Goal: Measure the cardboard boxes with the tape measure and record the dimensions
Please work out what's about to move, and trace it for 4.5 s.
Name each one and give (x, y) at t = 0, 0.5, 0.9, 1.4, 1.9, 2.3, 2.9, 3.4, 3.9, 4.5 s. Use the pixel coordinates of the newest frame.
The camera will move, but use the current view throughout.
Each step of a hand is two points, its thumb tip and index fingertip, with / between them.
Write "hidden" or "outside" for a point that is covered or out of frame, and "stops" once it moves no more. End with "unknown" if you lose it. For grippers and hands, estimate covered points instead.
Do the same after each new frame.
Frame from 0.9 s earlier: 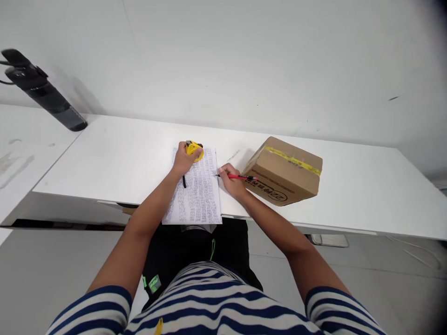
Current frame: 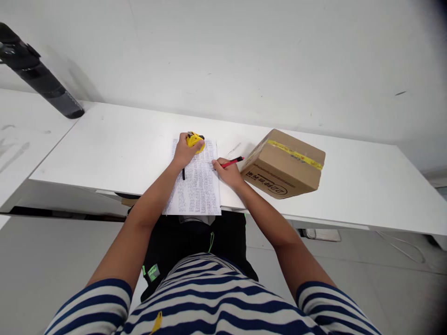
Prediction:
yellow tape measure: (196, 142) (196, 143) (196, 142) (196, 142) (194, 142) (193, 142) (235, 151) (296, 179) (336, 193) (384, 176)
red and black pen: (229, 163) (228, 163) (228, 165) (229, 165) (229, 163) (223, 167) (229, 165) (241, 162) stops
left hand: (202, 142)/(191, 138) (202, 142)/(191, 138) (202, 142)/(192, 137) (201, 140)/(189, 135) (197, 137)/(190, 131) (195, 136)/(190, 126) (238, 162)/(241, 142) (285, 177)/(279, 144) (227, 112)/(254, 119) (260, 128)/(244, 120)
right hand: (212, 160)/(221, 170) (212, 161)/(222, 171) (213, 162)/(223, 171) (214, 162)/(224, 171) (214, 161)/(225, 170) (211, 161)/(212, 166) (212, 172)/(210, 160) (296, 195)/(294, 178) (335, 197)/(339, 184) (410, 179)/(407, 168)

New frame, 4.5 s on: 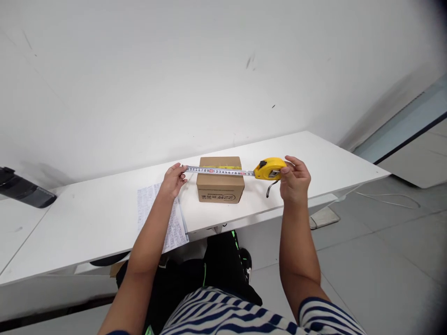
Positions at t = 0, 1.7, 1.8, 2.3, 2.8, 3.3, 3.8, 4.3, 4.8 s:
yellow tape measure: (270, 169) (227, 187) (223, 188) (219, 184) (215, 186) (212, 192) (184, 199) (175, 208) (249, 228)
left hand: (188, 166)/(180, 164) (228, 148)/(225, 153) (229, 149)/(227, 153) (231, 149)/(227, 156) (231, 150)/(227, 160) (229, 148)/(228, 156) (182, 178)/(186, 188) (179, 190)/(178, 197) (227, 191)/(235, 164)
right hand: (282, 166)/(285, 158) (216, 193)/(235, 177) (213, 192)/(232, 176) (207, 190)/(227, 172) (204, 194)/(223, 174) (205, 200)/(221, 179) (187, 212)/(182, 192) (173, 217)/(173, 199) (236, 226)/(260, 215)

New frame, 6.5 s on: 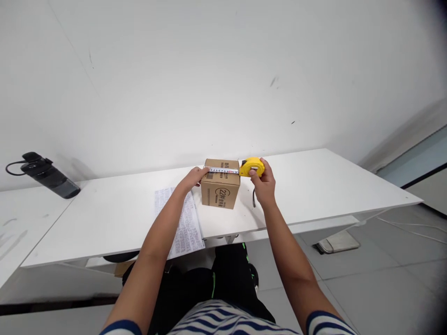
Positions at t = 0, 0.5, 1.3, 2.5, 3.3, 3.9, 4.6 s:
yellow tape measure: (252, 167) (252, 165) (144, 230) (184, 186) (188, 188) stops
red and black pen: (175, 209) (175, 209) (175, 209) (202, 210) (197, 205) (196, 206) (192, 206)
left hand: (209, 167)/(202, 175) (207, 167)/(198, 176) (127, 231)/(157, 216) (192, 191)/(180, 181) (195, 193)/(182, 181) stops
right hand: (253, 170)/(260, 159) (253, 167)/(266, 156) (151, 241)/(143, 228) (192, 202)/(194, 199) (191, 205)/(199, 212) stops

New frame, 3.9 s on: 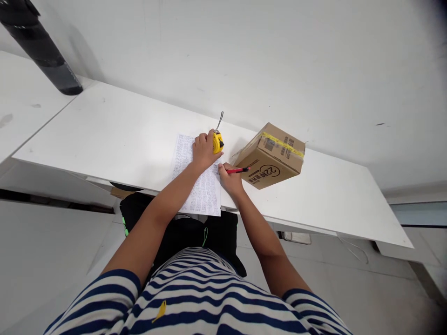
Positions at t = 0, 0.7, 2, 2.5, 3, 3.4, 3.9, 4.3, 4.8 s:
yellow tape measure: (217, 142) (217, 144) (214, 142) (198, 124) (227, 174) (210, 184) (230, 195) (408, 193) (333, 164)
red and black pen: (235, 170) (236, 170) (240, 171) (216, 158) stops
left hand: (221, 153)/(212, 130) (220, 155)/(214, 133) (219, 153)/(211, 133) (214, 121)/(202, 121) (250, 180)/(231, 154) (219, 172)/(206, 168) (235, 172)/(219, 179) (274, 92)/(258, 105) (286, 131)/(263, 136)
right hand: (220, 164)/(225, 175) (219, 165)/(226, 175) (221, 163)/(222, 173) (217, 162)/(218, 147) (214, 172)/(234, 155) (209, 179)/(206, 167) (227, 198)/(238, 182) (412, 202)/(384, 185) (344, 171)/(336, 159)

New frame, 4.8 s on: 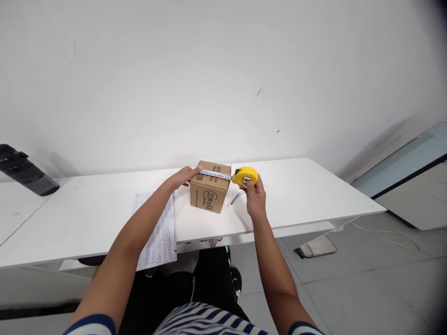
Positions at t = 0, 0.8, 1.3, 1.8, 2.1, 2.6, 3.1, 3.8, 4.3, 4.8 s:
yellow tape measure: (245, 177) (237, 175) (250, 175) (244, 192) (276, 199) (240, 189) (255, 194) (216, 177) (233, 172) (259, 189)
cardboard box with yellow tape: (210, 186) (212, 186) (220, 194) (216, 200) (216, 200) (216, 200) (216, 200) (215, 203) (220, 199) (220, 198)
left hand: (203, 168)/(196, 175) (209, 171)/(208, 165) (217, 181)/(212, 177) (220, 175)/(209, 188) (197, 170)/(190, 179) (207, 180)/(201, 189) (206, 179)/(208, 187) (205, 177)/(208, 185) (206, 207)/(202, 193) (207, 196)/(204, 184)
right hand: (250, 180)/(249, 172) (241, 180)/(242, 171) (246, 183)/(255, 178) (245, 204)/(256, 188) (278, 206)/(294, 191) (241, 198)/(250, 182) (257, 203)/(268, 189) (217, 184)/(220, 166) (226, 178)/(231, 171) (260, 193)/(252, 194)

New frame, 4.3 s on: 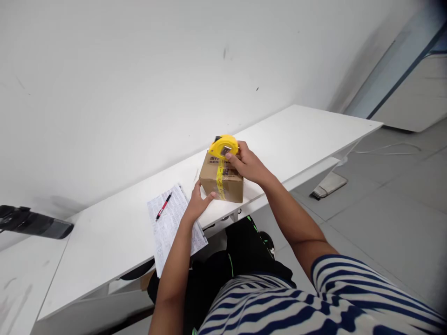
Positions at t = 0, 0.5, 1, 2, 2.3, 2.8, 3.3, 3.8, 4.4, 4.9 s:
yellow tape measure: (224, 147) (254, 153) (240, 170) (244, 153) (223, 163) (224, 163) (225, 163) (232, 161) (231, 162) (231, 166)
cardboard box with yellow tape: (222, 177) (222, 176) (204, 190) stops
left hand: (213, 189)/(205, 179) (210, 179)/(202, 169) (167, 169)/(163, 169) (168, 195)/(165, 205) (185, 190)/(176, 184) stops
right hand: (220, 155)/(223, 147) (257, 156)/(250, 160) (243, 174)/(244, 168) (258, 148)/(255, 147) (231, 163)/(231, 158) (231, 164)/(233, 161) (232, 165)/(234, 160) (239, 160)/(242, 158) (240, 162)/(243, 162) (239, 168)/(243, 169)

